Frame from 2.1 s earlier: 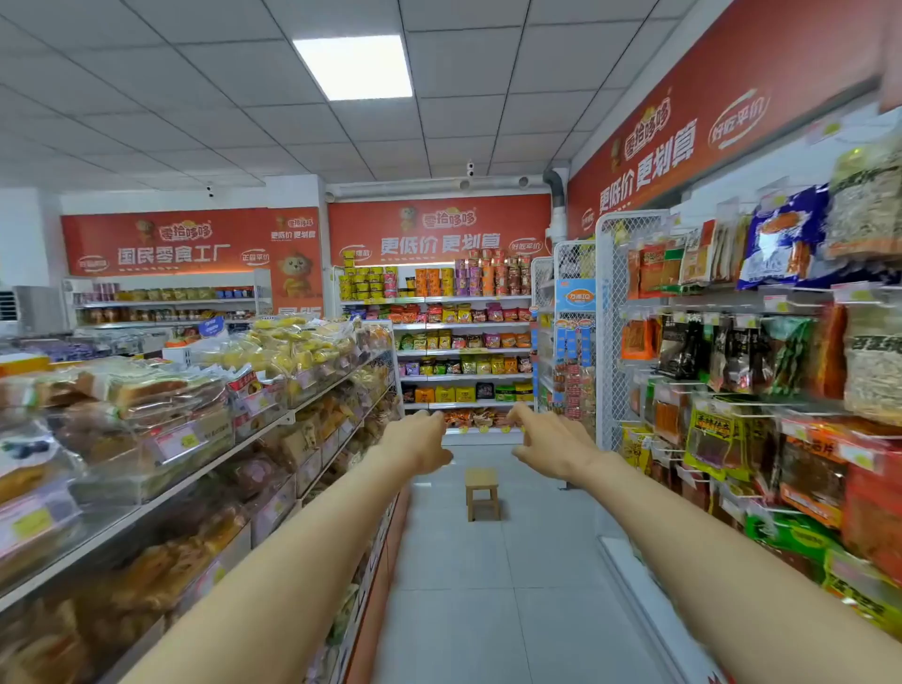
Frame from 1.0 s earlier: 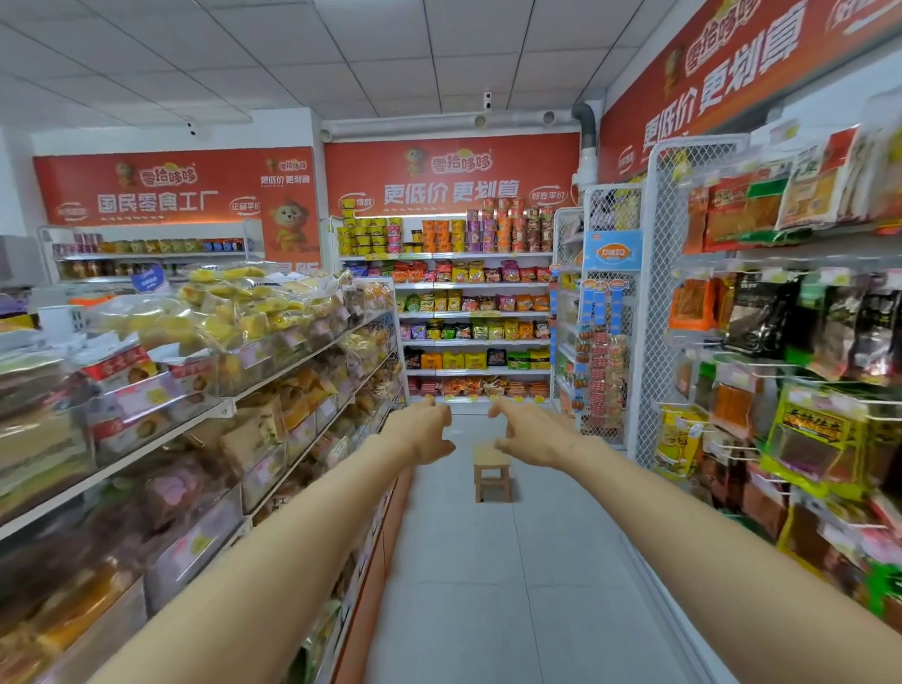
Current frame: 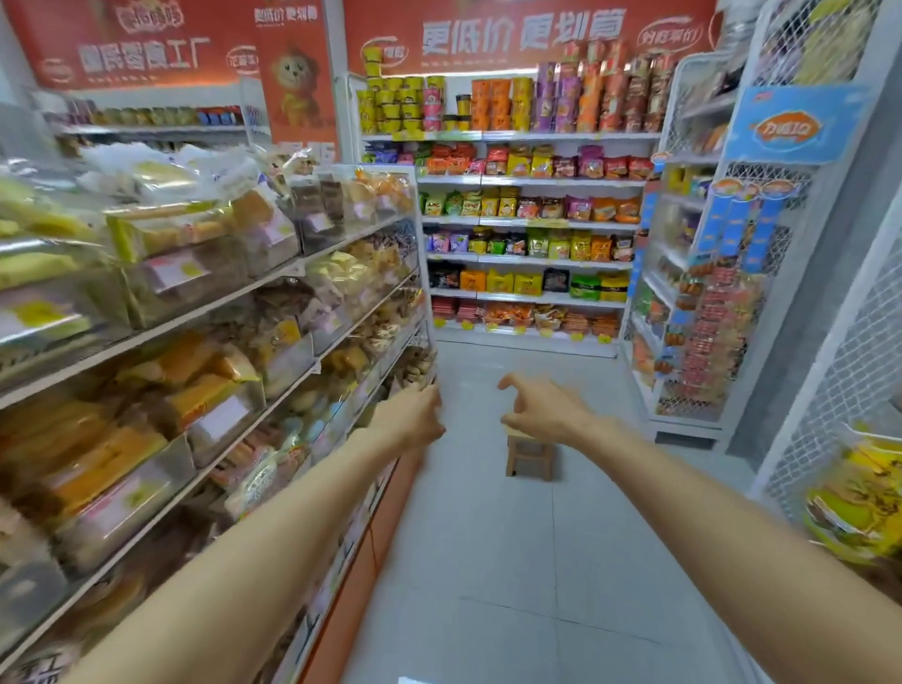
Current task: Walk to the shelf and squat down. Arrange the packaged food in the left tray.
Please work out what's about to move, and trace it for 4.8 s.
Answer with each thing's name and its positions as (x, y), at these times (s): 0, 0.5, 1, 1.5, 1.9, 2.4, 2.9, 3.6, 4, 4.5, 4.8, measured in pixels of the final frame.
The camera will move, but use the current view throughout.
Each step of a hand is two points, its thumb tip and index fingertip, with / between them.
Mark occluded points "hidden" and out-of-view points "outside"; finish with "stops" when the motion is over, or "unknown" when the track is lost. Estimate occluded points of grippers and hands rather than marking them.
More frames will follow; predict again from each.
left hand: (440, 422)/(435, 402) (427, 368)/(423, 356) (432, 343)/(430, 338) (435, 325)/(431, 328) (424, 323)/(423, 323) (425, 326)/(425, 325) (428, 346)/(429, 344) (410, 382)/(399, 374) (407, 377)/(400, 372) (405, 382)/(394, 377) (399, 378)/(390, 374)
right hand: (500, 412)/(499, 380) (466, 354)/(465, 341) (451, 335)/(450, 329) (451, 321)/(447, 321) (435, 312)/(431, 314) (428, 319)/(427, 320) (432, 336)/(429, 340) (414, 375)/(403, 372) stops

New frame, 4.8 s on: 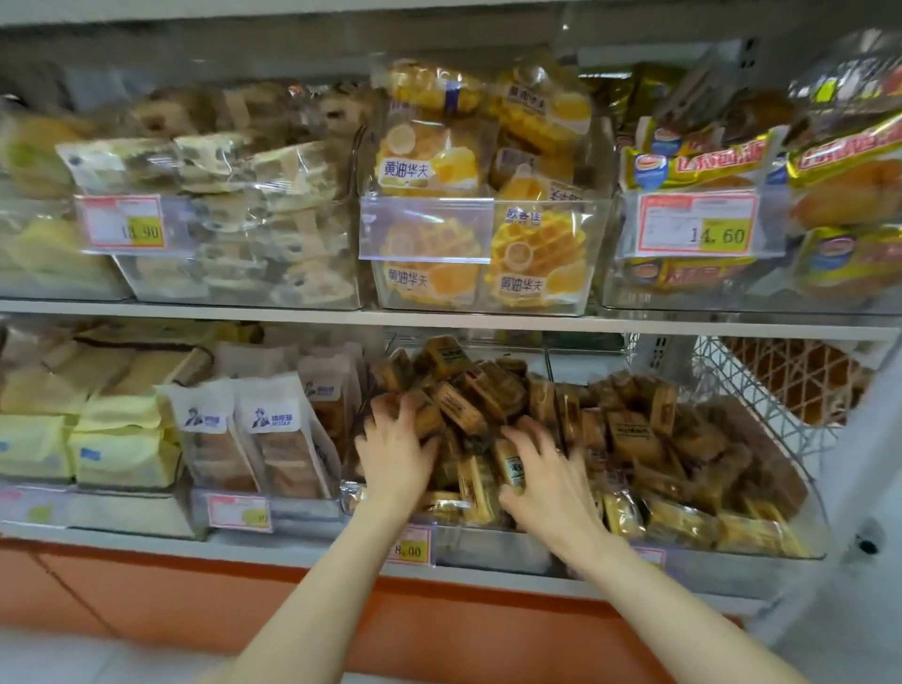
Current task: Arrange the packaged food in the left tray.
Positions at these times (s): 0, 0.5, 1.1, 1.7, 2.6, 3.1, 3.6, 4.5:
clear packet of baked bun slices: (417, 415) (475, 398) (520, 458) (462, 387) (405, 399) (393, 400) (380, 401) (380, 401)
clear packet of baked bun slices: (510, 463) (523, 450) (550, 469) (536, 438) (524, 441) stops
clear packet of baked bun slices: hidden hidden hidden hidden (460, 387) (484, 386) (467, 394) (391, 379)
left hand: (435, 431)/(414, 391) (487, 431)/(477, 397) (534, 480)/(515, 422) (460, 407)/(452, 365) (407, 433)/(392, 388) (428, 420)/(424, 399) (502, 426)/(451, 341) (388, 385)/(389, 352)
right hand: (502, 480)/(500, 418) (525, 493)/(509, 418) (518, 502)/(526, 414) (523, 471)/(537, 387) (431, 388)/(443, 350) (475, 413)/(493, 363) (492, 385)/(474, 395) (460, 430)/(468, 390)

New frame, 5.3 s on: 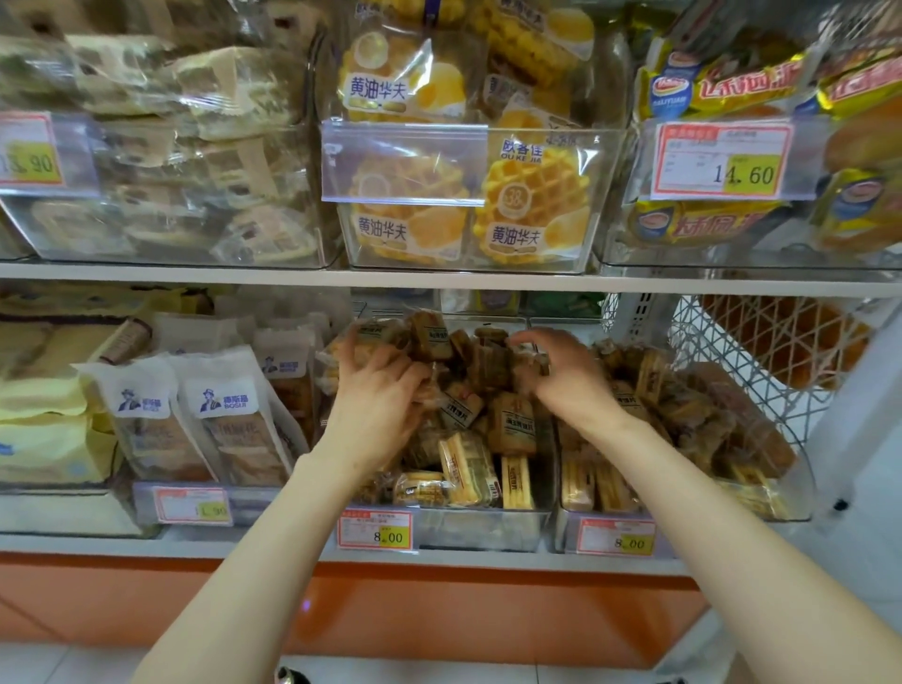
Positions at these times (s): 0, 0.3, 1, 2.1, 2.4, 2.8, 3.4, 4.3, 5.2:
clear packet of baked bun slices: (528, 369) (526, 370) (535, 387) (525, 466) stops
clear packet of baked bun slices: hidden hidden (488, 365) (488, 359) (487, 352) (502, 376) (481, 436) (529, 412) (478, 465)
left hand: (408, 414)/(419, 382) (400, 410)/(413, 377) (451, 423)/(461, 397) (447, 405)/(447, 375) (440, 429)/(439, 386) (498, 419)/(464, 342) (481, 480)/(472, 411) (478, 497)/(476, 419) (487, 485)/(462, 439)
right hand: (513, 365)/(504, 334) (514, 394)/(526, 336) (534, 414)/(517, 355) (471, 390)/(474, 332) (475, 383)/(471, 311) (502, 405)/(514, 338) (492, 477)/(490, 387) (538, 449)/(533, 377) (514, 438)/(507, 403)

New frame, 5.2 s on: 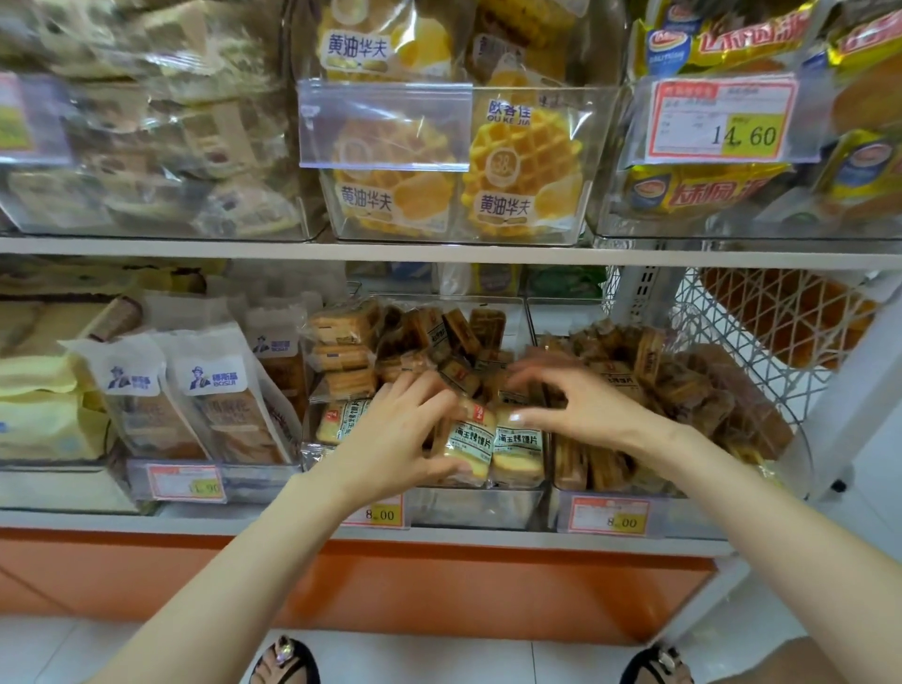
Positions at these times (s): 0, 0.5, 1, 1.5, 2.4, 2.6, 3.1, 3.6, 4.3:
clear packet of baked bun slices: (461, 331) (461, 331) (462, 315) (506, 357) (506, 359) (480, 377) stops
clear packet of baked bun slices: (488, 327) (488, 327) (488, 327) (488, 327) (488, 327) (488, 327) (488, 327) (500, 311) (498, 361)
left hand: (476, 463)/(454, 419) (480, 410)/(473, 367) (468, 403)/(467, 374) (493, 408)/(458, 314) (472, 385)/(455, 333) (470, 386)/(456, 341) (477, 391)/(471, 370) (475, 393)/(474, 361) (514, 395)/(480, 332)
right hand: (506, 417)/(500, 383) (474, 343)/(470, 304) (457, 329)/(470, 320) (522, 360)/(512, 335) (517, 392)/(519, 343) (492, 397)/(480, 370) (501, 331)/(493, 307) (514, 329)/(510, 298) (534, 354)/(516, 342)

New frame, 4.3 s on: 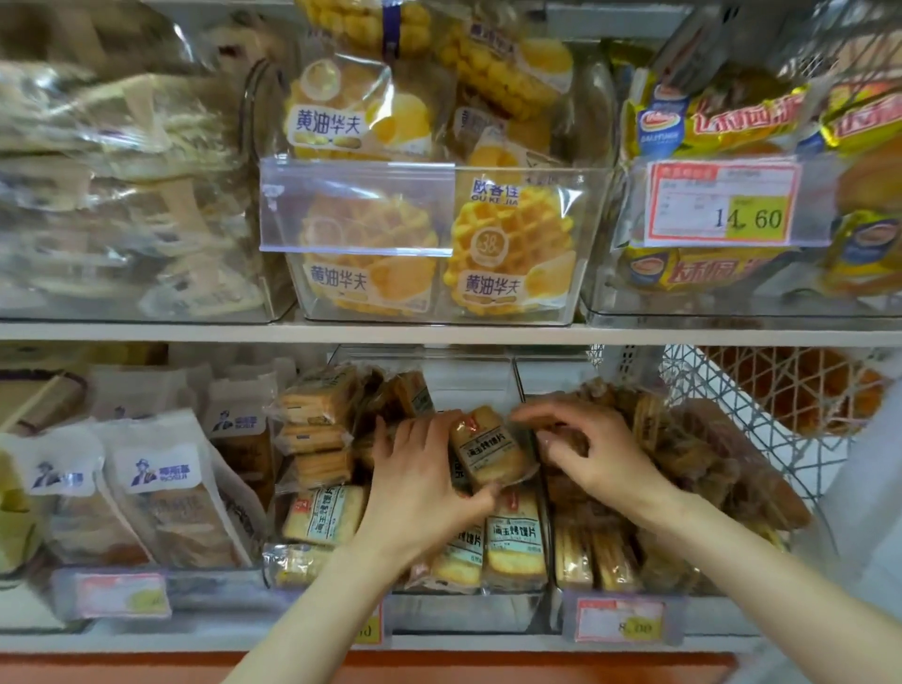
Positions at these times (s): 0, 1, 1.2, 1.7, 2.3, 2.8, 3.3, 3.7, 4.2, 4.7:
clear packet of baked bun slices: (489, 447) (448, 439) (447, 441) (446, 438) (448, 437) (461, 428) (486, 397) stops
clear packet of baked bun slices: (409, 396) (409, 396) (409, 396) (409, 396) (409, 396) (409, 396) (409, 396) (409, 396) (423, 390) (439, 391)
left hand: (508, 481)/(468, 405) (449, 475)/(437, 393) (448, 474)/(434, 391) (455, 471)/(428, 392) (466, 475)/(430, 389) (467, 455)/(431, 385) (448, 450)/(442, 397) (441, 458)/(447, 431) (437, 458)/(446, 445) (438, 457)/(446, 444)
right hand: (528, 432)/(508, 418) (487, 425)/(492, 416) (488, 404)/(489, 400) (488, 418)/(480, 388) (483, 400)/(467, 380) (470, 474)/(439, 395) (473, 404)/(473, 374) (456, 396)/(442, 368) (424, 401)/(416, 375) (432, 368)/(446, 367)

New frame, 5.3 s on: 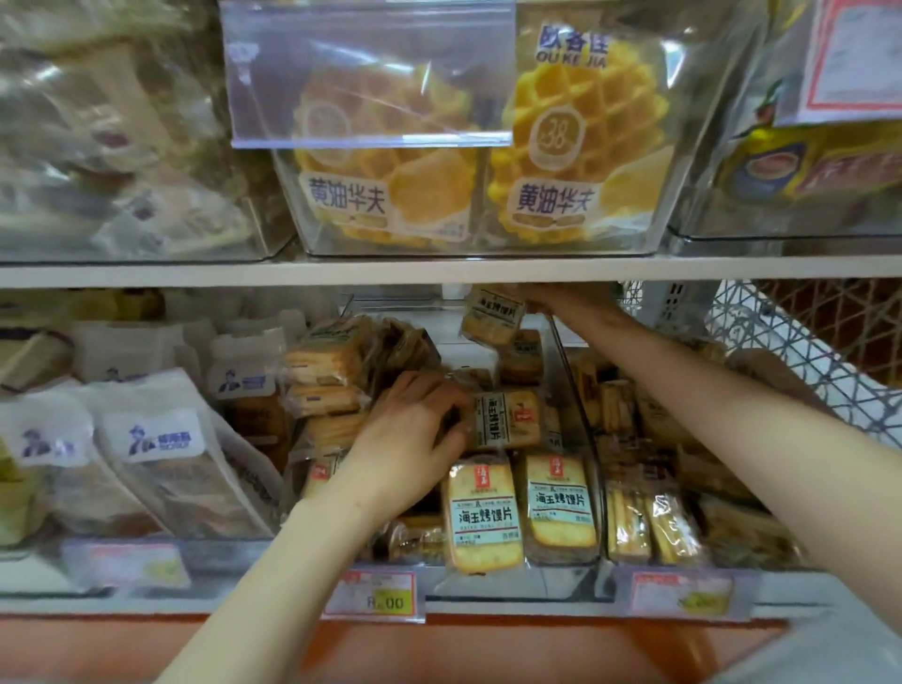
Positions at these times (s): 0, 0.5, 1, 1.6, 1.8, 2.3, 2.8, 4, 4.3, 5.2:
clear packet of baked bun slices: (493, 316) (616, 411) (634, 389) (618, 381) (618, 381) (614, 381) (550, 335) (467, 344) (471, 345) (470, 362)
left hand: (473, 413)/(476, 389) (471, 374)/(480, 360) (458, 375)/(472, 374) (495, 348)/(457, 387) (477, 371)/(450, 379) (454, 390)/(450, 372) (505, 305)/(501, 312) (429, 406)/(398, 387) stops
right hand: (503, 279)/(512, 270) (585, 351)/(588, 342) (606, 348)/(603, 344) (586, 336)/(584, 337) (588, 338)/(585, 337) (590, 334)/(583, 334) (556, 300)/(552, 291) (468, 369)/(459, 318) (463, 362)/(457, 321) (468, 375)/(457, 352)

